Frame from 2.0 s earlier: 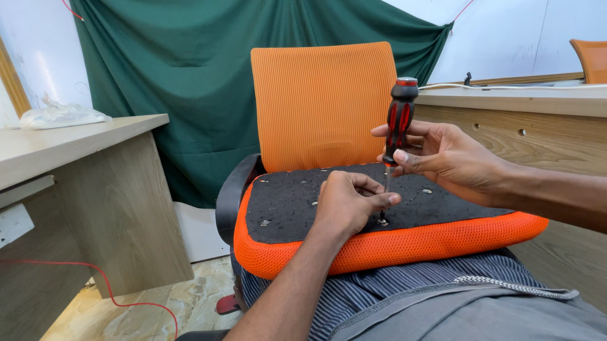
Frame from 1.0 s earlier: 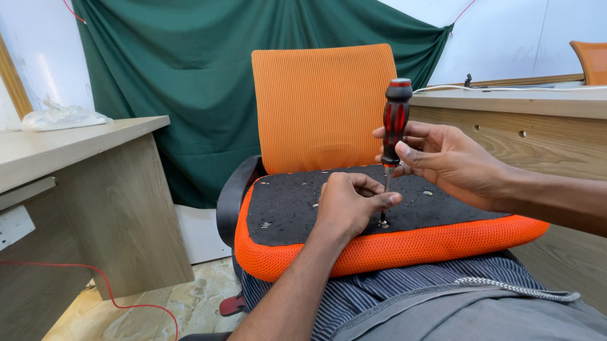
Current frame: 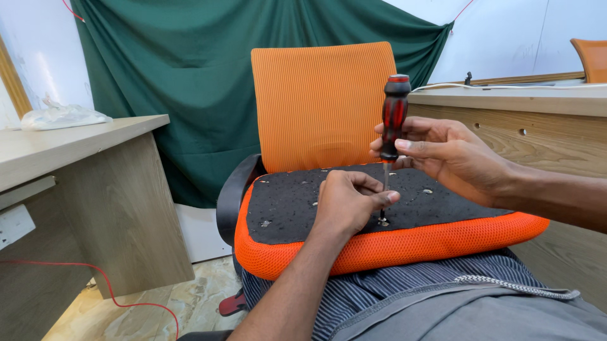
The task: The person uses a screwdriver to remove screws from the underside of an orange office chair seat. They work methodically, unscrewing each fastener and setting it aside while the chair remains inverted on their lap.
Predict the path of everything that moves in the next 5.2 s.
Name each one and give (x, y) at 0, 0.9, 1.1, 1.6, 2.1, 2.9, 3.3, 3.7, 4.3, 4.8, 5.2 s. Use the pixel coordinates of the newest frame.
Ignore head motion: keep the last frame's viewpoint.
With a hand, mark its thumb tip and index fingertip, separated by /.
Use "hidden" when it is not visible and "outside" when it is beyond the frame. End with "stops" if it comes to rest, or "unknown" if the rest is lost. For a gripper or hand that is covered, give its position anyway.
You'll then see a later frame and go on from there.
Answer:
red and black screwdriver: (392, 133) (397, 132) (395, 132) (385, 132) (400, 131) (400, 131) (406, 131) (394, 130) (403, 129) stops
left hand: (396, 198)/(383, 196) (395, 188)/(397, 186) (393, 193)/(387, 194) (391, 190)/(388, 185) (397, 191)/(398, 187) (395, 198)/(391, 194) (396, 194)/(387, 192) (392, 191)/(386, 186) (397, 192)/(388, 190) (398, 193)/(385, 190) (395, 191)/(388, 185)

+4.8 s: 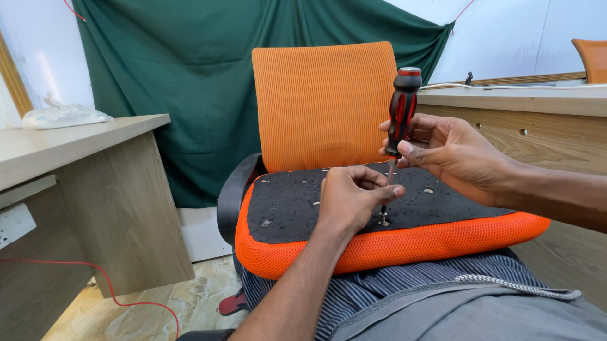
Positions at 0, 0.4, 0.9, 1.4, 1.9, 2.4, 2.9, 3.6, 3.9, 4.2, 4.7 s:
red and black screwdriver: (398, 128) (401, 128) (401, 127) (399, 127) (408, 125) (404, 125) (401, 124) (411, 123) (405, 123) (402, 123) (413, 124)
left hand: (398, 192)/(386, 189) (395, 190)/(388, 184) (398, 191)/(388, 188) (397, 184)/(396, 179) (399, 182)/(393, 179) (397, 183)/(393, 179) (402, 187)/(390, 184) (396, 186)/(391, 180) (399, 184)/(397, 179) (405, 187)/(392, 187) (401, 181)/(389, 181)

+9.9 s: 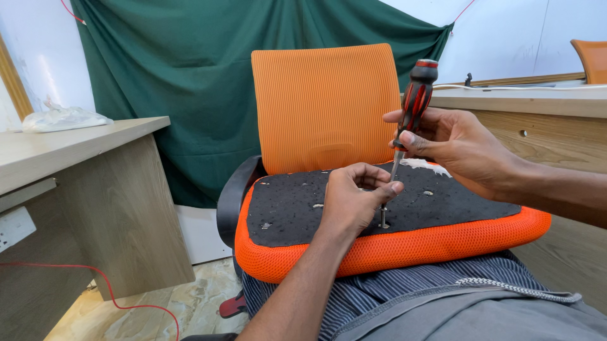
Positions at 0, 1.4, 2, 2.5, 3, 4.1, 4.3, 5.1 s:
left hand: (398, 186)/(389, 181) (396, 179)/(394, 176) (397, 182)/(393, 178) (392, 178)/(396, 174) (398, 182)/(393, 180) (392, 218)/(378, 214) (395, 193)/(392, 193) (395, 183)/(394, 180)
right hand: (403, 137)/(390, 119) (406, 135)/(390, 119) (408, 134)/(390, 121) (407, 132)/(390, 119) (408, 131)/(390, 119) (408, 127)/(392, 120) (412, 123)/(393, 118) (411, 116)/(391, 114)

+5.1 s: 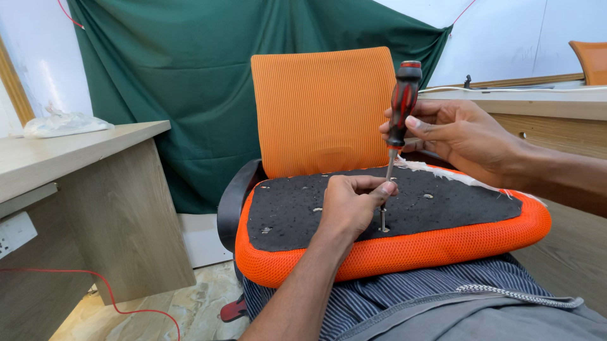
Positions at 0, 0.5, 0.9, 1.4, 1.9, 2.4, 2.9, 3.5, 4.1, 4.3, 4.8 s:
red and black screwdriver: (398, 121) (402, 121) (406, 122) (405, 120) (408, 121) (411, 121) (414, 113) (411, 118) stops
left hand: (394, 186)/(393, 184) (393, 182)/(394, 181) (396, 187)/(388, 186) (396, 184)/(392, 182) (403, 189)/(387, 184) (390, 223)/(380, 215) (392, 220)/(377, 220) (393, 218)/(380, 214) stops
right hand: (409, 120)/(389, 118) (412, 121)/(391, 117) (406, 123)/(392, 105) (409, 123)/(393, 116) (408, 132)/(395, 117) (408, 128)/(394, 114) (417, 115)/(403, 105) (414, 119)/(400, 109) (414, 121)/(400, 107) (416, 119)/(401, 109) (409, 126)/(398, 110)

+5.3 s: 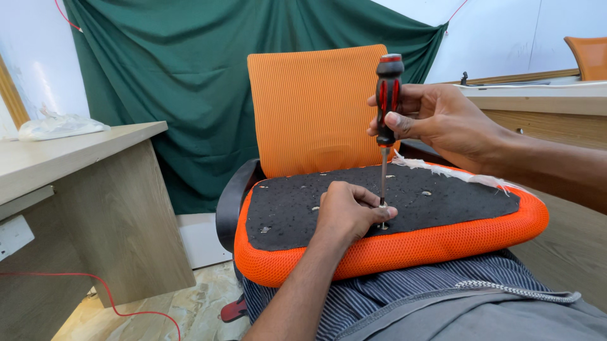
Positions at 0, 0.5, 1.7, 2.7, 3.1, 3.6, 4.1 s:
left hand: (394, 215)/(378, 210) (394, 187)/(384, 184) (392, 175)/(392, 175) (389, 171)/(394, 171) (394, 179)/(382, 176) (396, 180)/(382, 180) (394, 175)/(383, 176)
right hand: (386, 121)/(372, 108) (399, 111)/(379, 111) (398, 111)/(381, 121) (395, 121)/(380, 123) (394, 120)/(377, 123) stops

